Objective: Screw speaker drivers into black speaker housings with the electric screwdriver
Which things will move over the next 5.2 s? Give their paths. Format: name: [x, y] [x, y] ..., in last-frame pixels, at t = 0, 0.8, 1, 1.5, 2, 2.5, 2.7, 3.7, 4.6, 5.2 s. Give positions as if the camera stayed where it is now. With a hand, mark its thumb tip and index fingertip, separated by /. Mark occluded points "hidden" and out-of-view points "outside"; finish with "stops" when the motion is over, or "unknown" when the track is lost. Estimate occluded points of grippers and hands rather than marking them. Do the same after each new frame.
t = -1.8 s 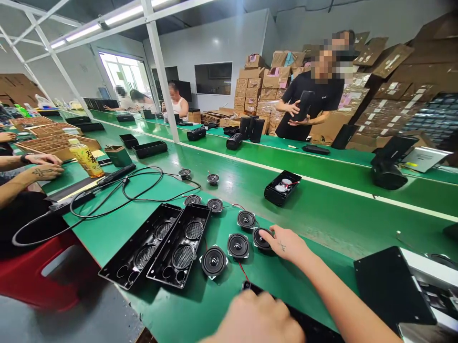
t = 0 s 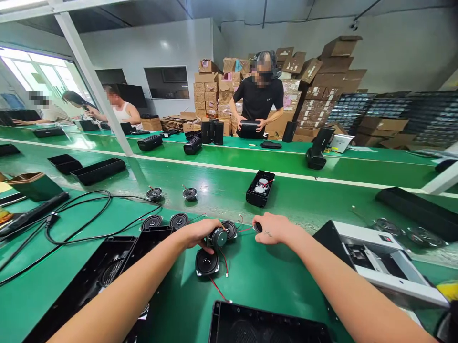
round speaker driver with red wire: [259, 228] [245, 243] [241, 247] [253, 254] [262, 251] [253, 252] [263, 239] [271, 284] [295, 296] [284, 313]
round speaker driver with red wire: [217, 238] [208, 232] [209, 231] [216, 237] [225, 235] [233, 232] [232, 230] [221, 246] [234, 246] [239, 252]
left hand: [229, 225]/[228, 232] [217, 220]/[215, 225] [219, 220]/[216, 225] [227, 229]/[223, 231] [239, 225]/[233, 224] [238, 237]/[235, 225] [235, 234]/[233, 223] [227, 260]/[225, 224] [235, 259]/[233, 227] [246, 268]/[229, 232]
right hand: [257, 239]/[258, 230] [249, 260]/[245, 243] [248, 266]/[243, 246] [252, 265]/[251, 248] [256, 258]/[256, 247] [247, 258]/[250, 245] [256, 242]/[257, 235] [253, 280]/[238, 266] [274, 286]/[273, 311] [273, 313]/[265, 330]

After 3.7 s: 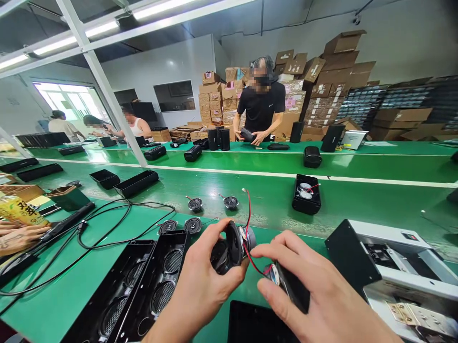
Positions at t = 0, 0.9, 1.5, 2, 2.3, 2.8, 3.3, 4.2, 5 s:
round speaker driver with red wire: [286, 283] [318, 292] [309, 309] [321, 320] [326, 322] [324, 317] [309, 302] [243, 293] outside
round speaker driver with red wire: [235, 244] [247, 244] [252, 250] [254, 259] [259, 265] [259, 264] [248, 259] [193, 262] [141, 342]
left hand: [241, 257]/[237, 224] [249, 257]/[245, 226] [259, 265]/[241, 232] [266, 275]/[250, 243] [272, 282]/[258, 247] [268, 281]/[253, 244] [251, 269]/[243, 239] [199, 278]/[196, 242] outside
right hand: [266, 274]/[252, 261] [287, 277]/[287, 301] [289, 306]/[282, 322] [300, 315]/[293, 331] [306, 315]/[299, 333] [304, 311]/[296, 322] [299, 298]/[290, 304] [211, 286]/[220, 314] outside

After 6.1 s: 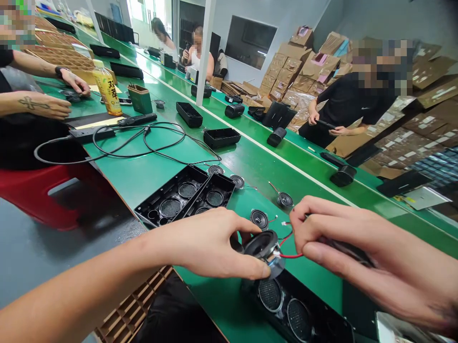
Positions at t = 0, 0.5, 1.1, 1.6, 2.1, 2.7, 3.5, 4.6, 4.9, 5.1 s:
round speaker driver with red wire: [343, 253] [315, 253] [305, 252] [298, 255] [324, 248] [318, 257] outside [322, 315] stops
round speaker driver with red wire: [264, 252] [261, 200] hidden hidden [287, 232] [282, 238] [307, 283] [289, 290] stops
left hand: [269, 274]/[266, 257] [265, 216]/[258, 204] [260, 204]/[259, 196] [279, 186]/[272, 181] [297, 216]/[296, 222] [288, 235]/[286, 229] [290, 287]/[302, 268] [284, 303]/[286, 300] [282, 307]/[289, 299] [285, 306]/[292, 297]

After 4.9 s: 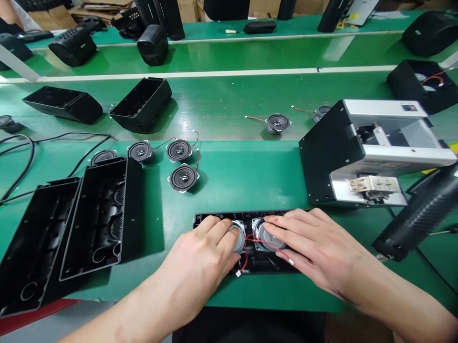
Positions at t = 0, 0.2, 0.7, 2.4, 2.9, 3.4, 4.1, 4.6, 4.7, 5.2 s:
round speaker driver with red wire: [269, 234] [270, 234] [269, 234] [309, 244] stops
round speaker driver with red wire: [233, 236] [234, 236] [234, 236] [288, 246] stops
black electric screwdriver: [419, 213] [419, 213] [419, 213] [419, 213] outside hidden hidden hidden hidden hidden
left hand: [235, 253]/[239, 241] [237, 251]/[240, 237] [237, 249]/[242, 238] [261, 282]/[269, 232] unknown

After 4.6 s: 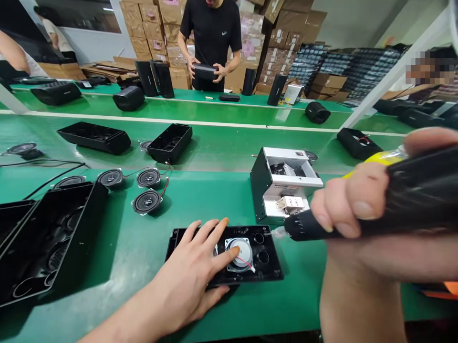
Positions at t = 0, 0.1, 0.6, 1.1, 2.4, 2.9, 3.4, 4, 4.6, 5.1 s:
black electric screwdriver: [386, 202] [358, 197] [318, 183] [309, 182] outside [429, 187] [324, 197] [237, 206] [229, 204] [243, 198]
left hand: [228, 286]/[241, 251] [228, 286]/[240, 252] [228, 279]/[241, 250] [230, 279]/[242, 249] [232, 285]/[249, 257] [213, 284]/[246, 258] [224, 289]/[247, 258] stops

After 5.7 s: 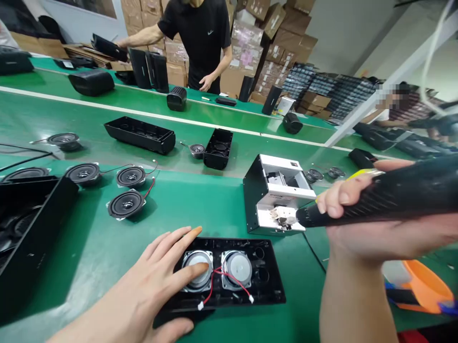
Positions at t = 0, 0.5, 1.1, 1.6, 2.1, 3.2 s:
black electric screwdriver: [390, 197] [390, 209] [298, 187] [279, 186] [266, 186] [253, 188]
left hand: [181, 304]/[207, 266] [181, 295]/[205, 269] [185, 303]/[205, 276] [190, 294]/[206, 265] [195, 281]/[208, 254] [196, 279]/[209, 253]
right hand: outside/[383, 162] outside/[369, 168] [341, 166]/[258, 167] [289, 181]/[239, 177] [279, 181]/[229, 180] [283, 181]/[224, 180]

